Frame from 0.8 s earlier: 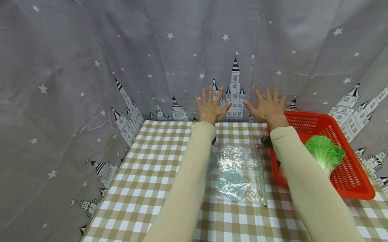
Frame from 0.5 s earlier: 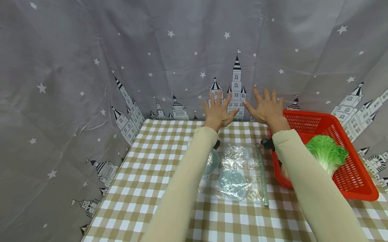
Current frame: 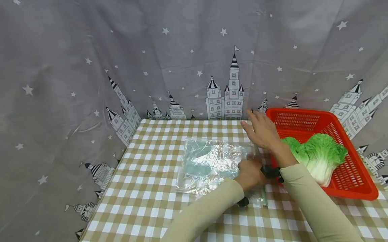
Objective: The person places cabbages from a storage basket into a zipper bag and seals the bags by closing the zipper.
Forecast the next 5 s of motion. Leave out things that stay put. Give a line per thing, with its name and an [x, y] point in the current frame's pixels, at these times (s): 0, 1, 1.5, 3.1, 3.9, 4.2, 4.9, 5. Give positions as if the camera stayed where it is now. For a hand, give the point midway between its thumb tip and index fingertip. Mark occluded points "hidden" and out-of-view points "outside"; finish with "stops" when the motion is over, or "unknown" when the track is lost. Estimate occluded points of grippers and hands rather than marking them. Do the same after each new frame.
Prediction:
clear zipper bag: [218, 169] [198, 165] stops
smaller napa cabbage: [293, 152] [293, 152] [293, 152] [289, 160] [288, 137] [286, 122] [237, 145] [237, 148]
left hand: [254, 167] [219, 162] [217, 160] [215, 155] [214, 154] [213, 153] [212, 151] [212, 150]
right hand: [236, 115] [220, 177] unknown

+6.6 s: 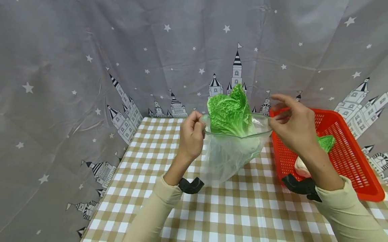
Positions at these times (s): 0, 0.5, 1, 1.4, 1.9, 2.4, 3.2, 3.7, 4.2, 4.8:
clear zipper bag: [232, 148] [241, 148] [239, 136] [238, 129] [244, 139] [252, 142] [251, 143] [248, 147] [245, 150] [244, 147]
smaller napa cabbage: [230, 121] [238, 117] [242, 130] [228, 140] [230, 145] [235, 149] [236, 149] [230, 154] [226, 155] [229, 152]
larger napa cabbage: [312, 156] [312, 156] [312, 156] [312, 156] [312, 156] [309, 153] hidden [257, 118] [251, 122] [239, 125]
left hand: [196, 124] [205, 117] [196, 115] [197, 105] [217, 113] [233, 119] [234, 118] [230, 118] [221, 120] [214, 116]
right hand: [264, 108] [254, 100] [267, 99] [273, 92] [294, 129] [295, 147] [279, 91] [257, 125] [274, 113] [277, 100]

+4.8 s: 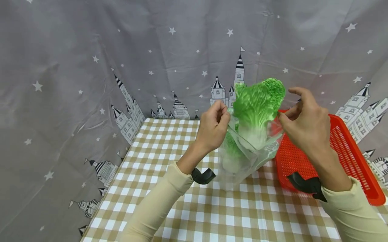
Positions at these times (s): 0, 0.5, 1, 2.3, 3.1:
clear zipper bag: [247, 148] [251, 147] [257, 161] [252, 156] [255, 159]
smaller napa cabbage: [232, 152] [237, 159] [244, 164] [234, 167] [228, 168]
larger napa cabbage: [256, 114] [252, 133] [255, 154] [259, 157] [252, 164]
right hand: [280, 102] [285, 97] [275, 120] [298, 134] [219, 127]

